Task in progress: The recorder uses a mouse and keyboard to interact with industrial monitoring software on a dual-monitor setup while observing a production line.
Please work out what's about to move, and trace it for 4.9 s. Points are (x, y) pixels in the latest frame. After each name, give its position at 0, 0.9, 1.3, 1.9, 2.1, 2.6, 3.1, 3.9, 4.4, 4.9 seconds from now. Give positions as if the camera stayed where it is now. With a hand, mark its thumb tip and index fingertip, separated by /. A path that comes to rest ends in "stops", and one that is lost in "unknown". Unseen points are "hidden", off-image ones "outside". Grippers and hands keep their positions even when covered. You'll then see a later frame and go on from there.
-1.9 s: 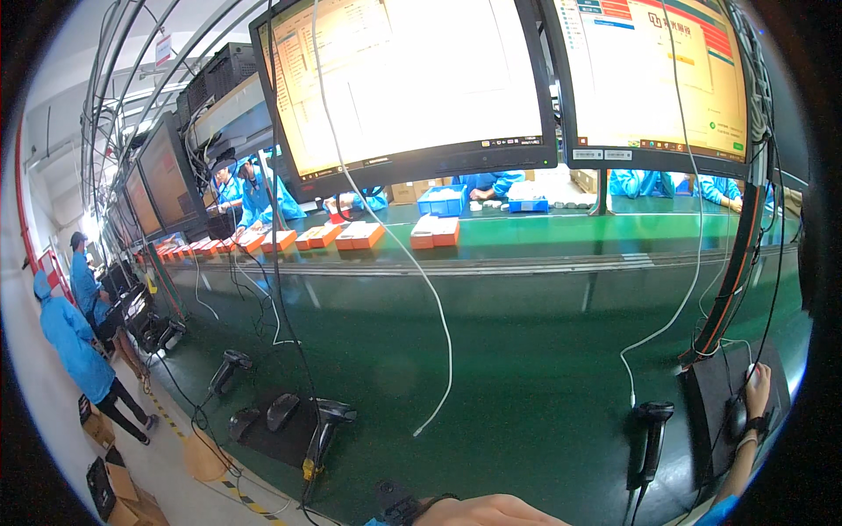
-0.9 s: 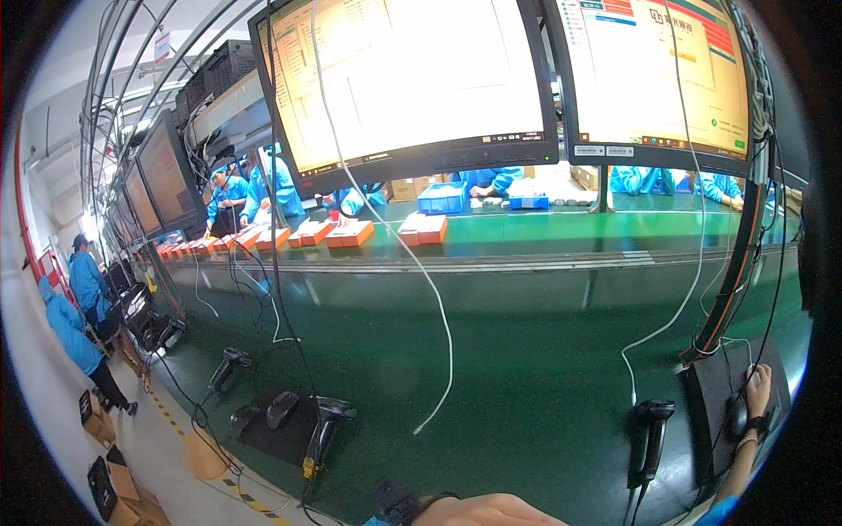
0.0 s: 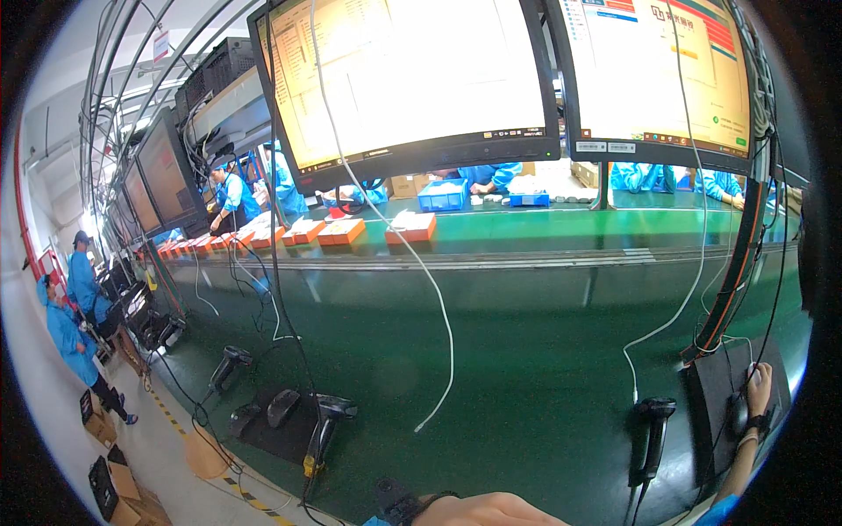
white cable: (388, 224) (388, 224) (388, 224) (388, 224) (388, 224) (388, 224) (388, 224) (388, 224) (388, 224) (252, 266)
left hand: outside outside outside outside outside outside outside outside (405, 266)/(390, 256) (291, 305)/(310, 306)

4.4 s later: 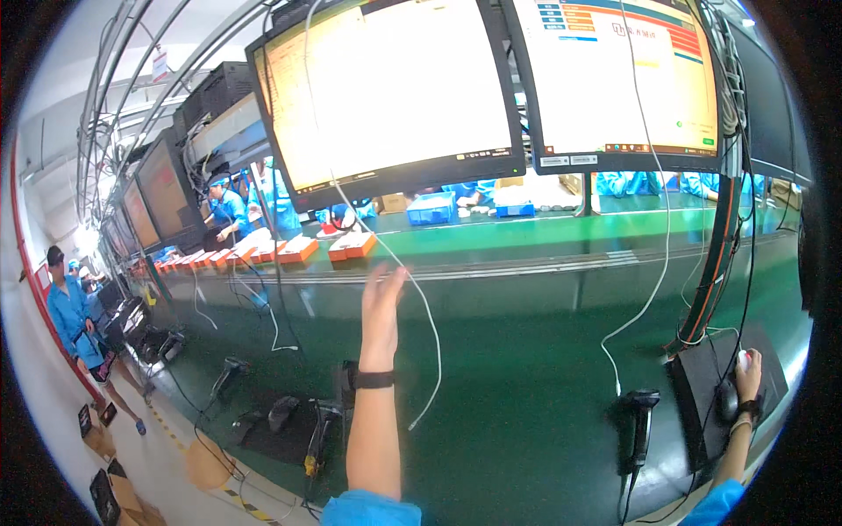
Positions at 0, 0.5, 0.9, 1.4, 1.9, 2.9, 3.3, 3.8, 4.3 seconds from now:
white cable: (372, 234) (280, 259) (280, 264) (294, 256) (315, 239) (302, 249) (287, 252) (293, 260) (299, 246)
left hand: (395, 274)/(382, 265) (294, 310)/(311, 311) (286, 327)/(301, 325) (326, 374)/(332, 374) (377, 426)/(383, 428) (372, 425)/(382, 434) (362, 420)/(377, 433) stops

